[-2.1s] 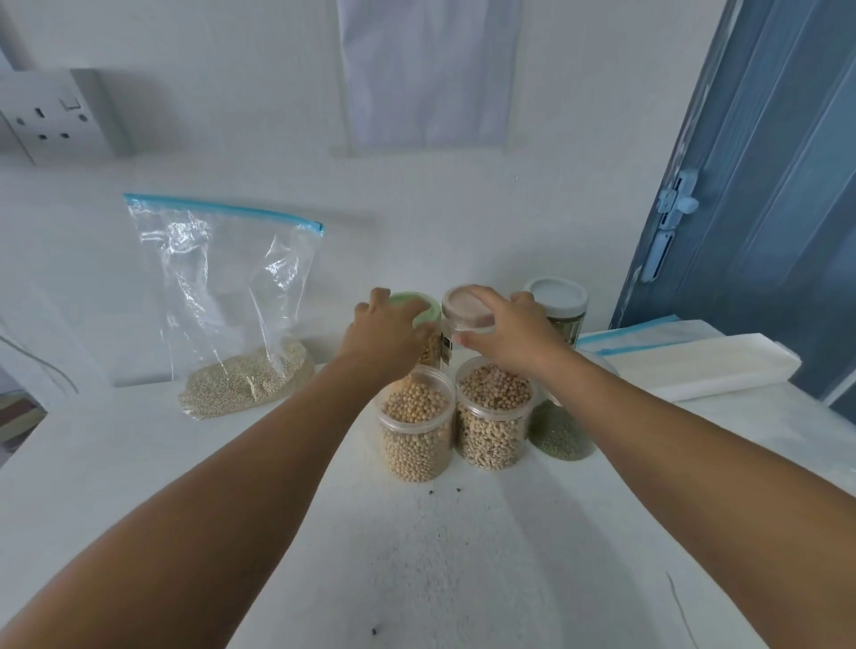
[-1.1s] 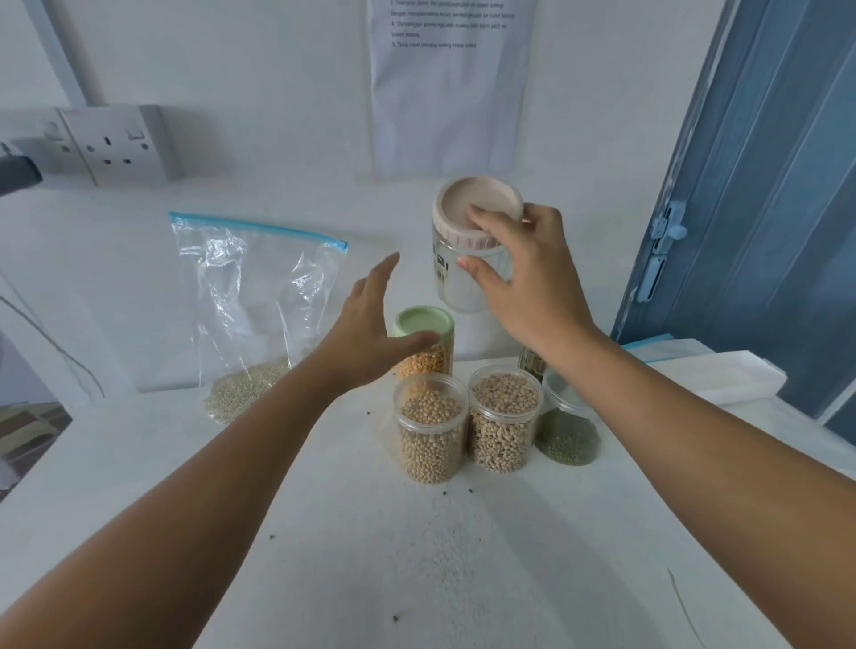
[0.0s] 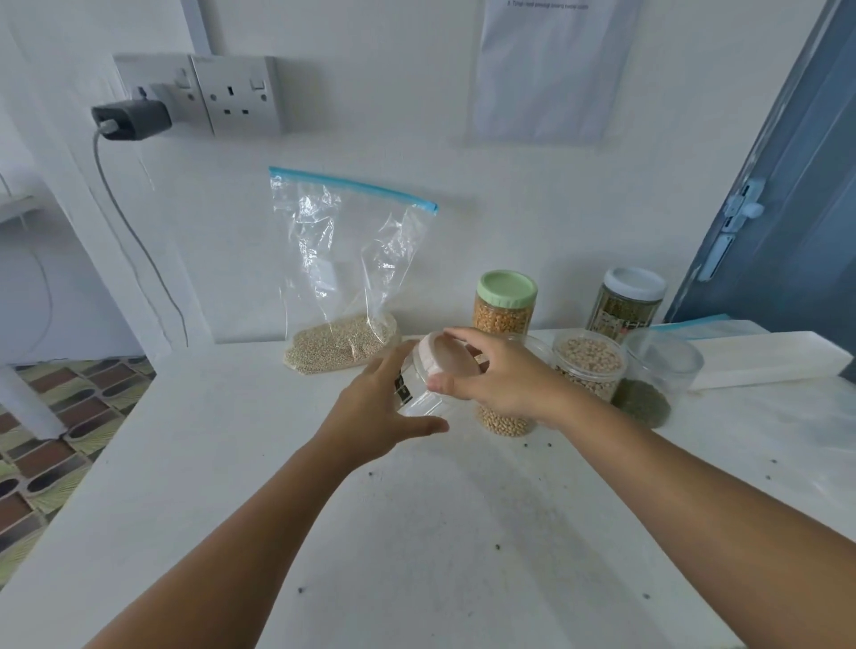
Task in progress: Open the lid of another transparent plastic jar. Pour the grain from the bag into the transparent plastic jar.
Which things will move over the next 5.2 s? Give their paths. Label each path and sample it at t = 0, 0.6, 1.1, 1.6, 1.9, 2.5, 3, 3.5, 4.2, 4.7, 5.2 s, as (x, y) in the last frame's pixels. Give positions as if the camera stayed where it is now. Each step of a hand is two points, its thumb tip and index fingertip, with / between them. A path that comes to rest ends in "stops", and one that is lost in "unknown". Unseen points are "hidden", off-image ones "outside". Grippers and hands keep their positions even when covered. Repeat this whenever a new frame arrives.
transparent plastic jar with label: (419, 381) (419, 378) (419, 379) (423, 386) (406, 371) (377, 381) (378, 382) (393, 385) stops
pale pink jar lid: (448, 360) (450, 359) (450, 360) (460, 369) (463, 361) (456, 440) (453, 453) stops
left hand: (453, 424)/(423, 337) (453, 418)/(427, 336) (454, 420)/(428, 338) (455, 426)/(436, 342) (437, 409)/(398, 332) (408, 404)/(353, 346) (402, 396)/(364, 322) (418, 398)/(388, 331) (392, 227)/(394, 212) (422, 218)/(423, 201) (410, 214)/(411, 216)
right hand: (424, 381)/(442, 323) (439, 365)/(447, 321) (428, 375)/(434, 324) (460, 410)/(430, 338) (451, 400)/(454, 318) (433, 463)/(465, 403) (425, 410)/(445, 367) (417, 369)/(420, 339) (428, 231)/(420, 220) (416, 250)/(405, 245) (412, 232)/(417, 224)

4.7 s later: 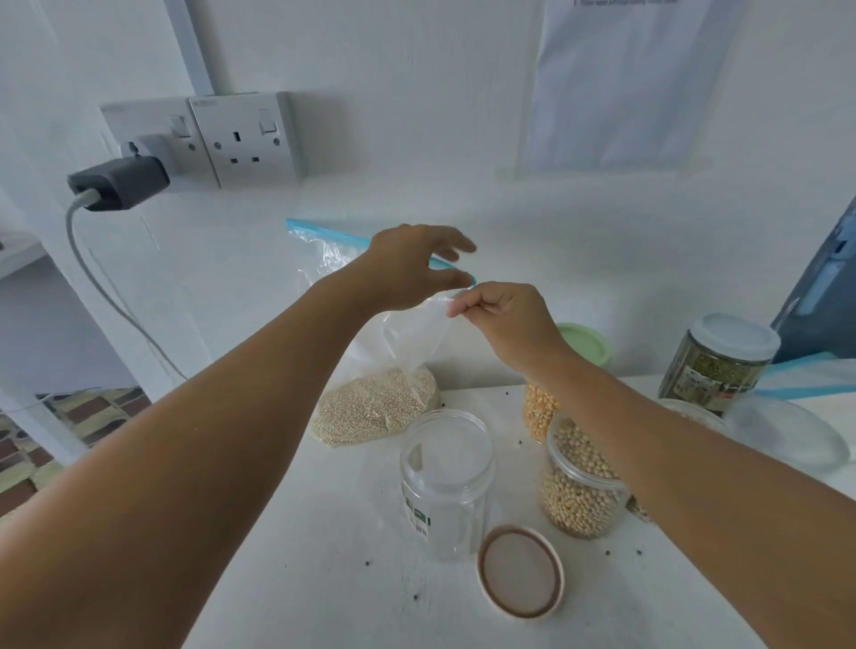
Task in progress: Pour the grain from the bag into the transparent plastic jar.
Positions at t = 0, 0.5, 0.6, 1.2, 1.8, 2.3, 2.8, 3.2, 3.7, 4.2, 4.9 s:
clear zip bag of grain with blue zipper: (384, 341) (385, 344) (383, 344) (379, 347) (381, 350) (380, 352) (374, 352) (365, 336) (337, 324) (326, 303) (266, 328)
left hand: (470, 274)/(470, 251) (455, 270)/(456, 271) (450, 266)/(450, 266) (422, 273)/(422, 267) (380, 277)/(381, 265) (313, 271)/(313, 260) (319, 270)/(321, 253) (358, 374)/(353, 366) (357, 410)/(365, 410) (297, 384)/(309, 380) (156, 383)/(144, 400)
right hand: (462, 309)/(450, 308) (458, 291)/(463, 282) (458, 290)/(462, 284) (450, 285)/(446, 279) (445, 297)/(437, 293) (465, 301)/(461, 299) (424, 315)/(404, 322) (400, 279)/(378, 278) (370, 230)/(341, 234) (371, 181)/(333, 173) (390, 283)/(365, 271)

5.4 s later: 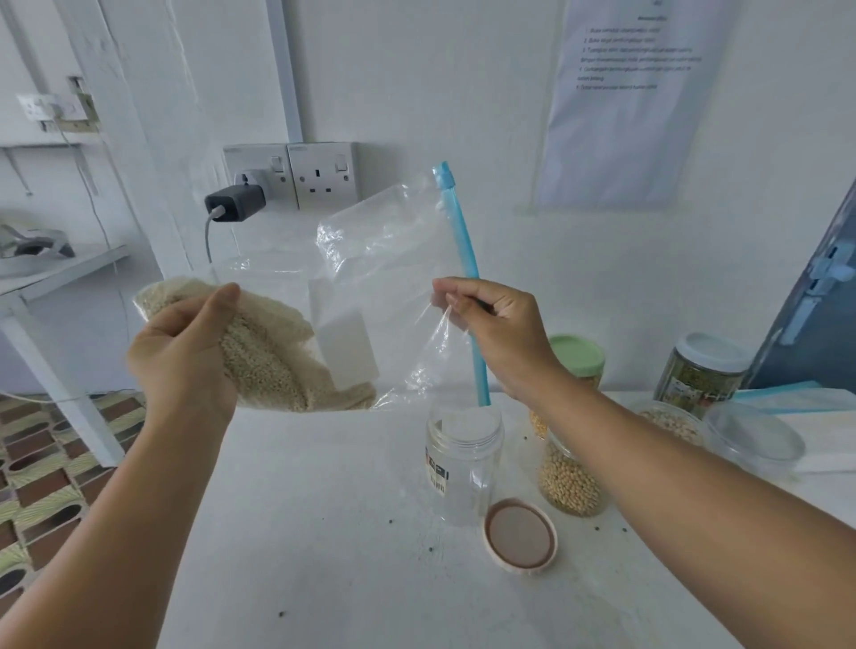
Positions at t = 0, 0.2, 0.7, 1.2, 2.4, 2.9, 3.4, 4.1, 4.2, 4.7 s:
clear zip bag of grain with blue zipper: (337, 308) (331, 300) (342, 317) (347, 307) (341, 295) (346, 298) (347, 298) (364, 293) (361, 291) (348, 286)
left hand: (234, 287)/(219, 301) (218, 263)/(196, 279) (251, 249)/(237, 262) (257, 237)/(239, 246) (244, 197)/(234, 208) (257, 197)/(243, 206) (264, 178)/(250, 186) (288, 165)/(273, 175) (285, 166)/(270, 179) (268, 157)/(254, 171)
right hand: (455, 299)/(439, 284) (449, 299)/(435, 286) (459, 329)/(452, 315) (457, 315)/(444, 302) (455, 311)/(441, 297) (459, 320)/(447, 306) (461, 321)/(448, 308) (468, 324)/(454, 310) (468, 322)/(453, 309) (455, 317)/(441, 304)

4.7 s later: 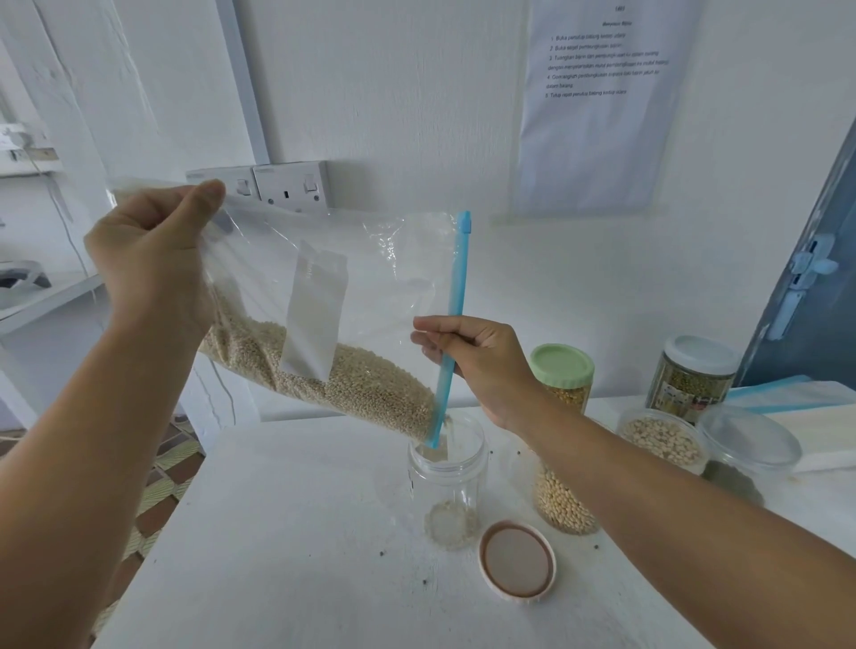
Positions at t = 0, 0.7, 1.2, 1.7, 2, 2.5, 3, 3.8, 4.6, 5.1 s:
clear zip bag of grain with blue zipper: (318, 313) (323, 314) (329, 318) (333, 321) (335, 319) (337, 319) (334, 315) (322, 306) stops
left hand: (223, 184)/(208, 201) (228, 181)/(211, 194) (249, 193)/(228, 196) (263, 223)/(246, 189) (268, 215)/(250, 180) (269, 220)/(266, 183) (249, 216)/(254, 172) (237, 202)/(239, 155) (234, 197)/(236, 148) (238, 196)/(247, 149)

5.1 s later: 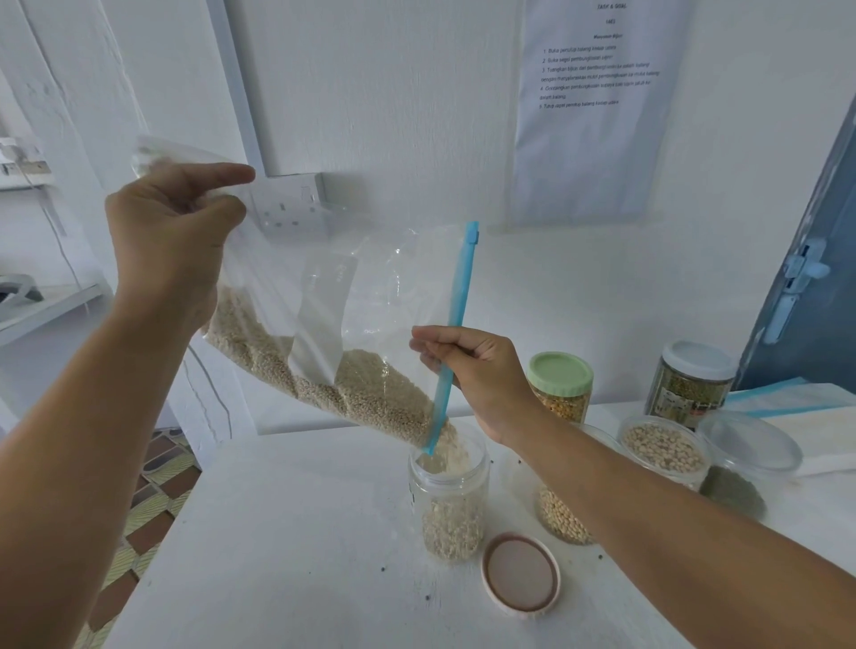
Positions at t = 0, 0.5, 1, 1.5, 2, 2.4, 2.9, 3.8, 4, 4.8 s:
clear zip bag of grain with blue zipper: (325, 316) (327, 318) (330, 315) (337, 318) (335, 320) (331, 314) (336, 313) (338, 312) (337, 311) (348, 306)
left hand: (235, 211)/(243, 165) (240, 213)/(249, 169) (245, 204)/(256, 155) (252, 203)/(266, 155) (246, 207)/(263, 156) (243, 198)/(256, 147) (249, 198)/(261, 143) (247, 190)/(261, 140) (247, 192)/(260, 141) (263, 188)/(276, 138)

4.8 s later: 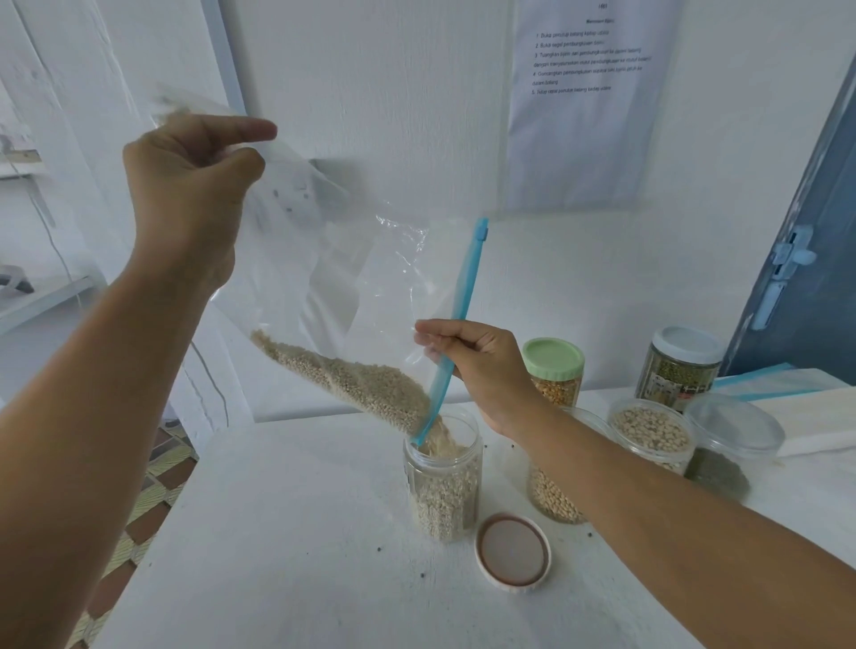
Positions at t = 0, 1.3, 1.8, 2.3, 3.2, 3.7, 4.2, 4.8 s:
clear zip bag of grain with blue zipper: (342, 289) (357, 285) (356, 288) (358, 279) (363, 284) (367, 285) (377, 282) (388, 286)
left hand: (256, 170)/(268, 119) (280, 161)/(294, 117) (280, 161)/(294, 116) (276, 153)/(294, 107) (287, 155)/(307, 112) (297, 155)/(317, 108) (313, 148)/(335, 103) (334, 155)/(358, 114)
right hand: (434, 344)/(421, 327) (446, 341)/(434, 326) (443, 345)/(431, 331) (449, 336)/(437, 320) (444, 346)/(436, 331) (448, 347)/(438, 332) (452, 348)/(443, 333) (456, 352)/(448, 339)

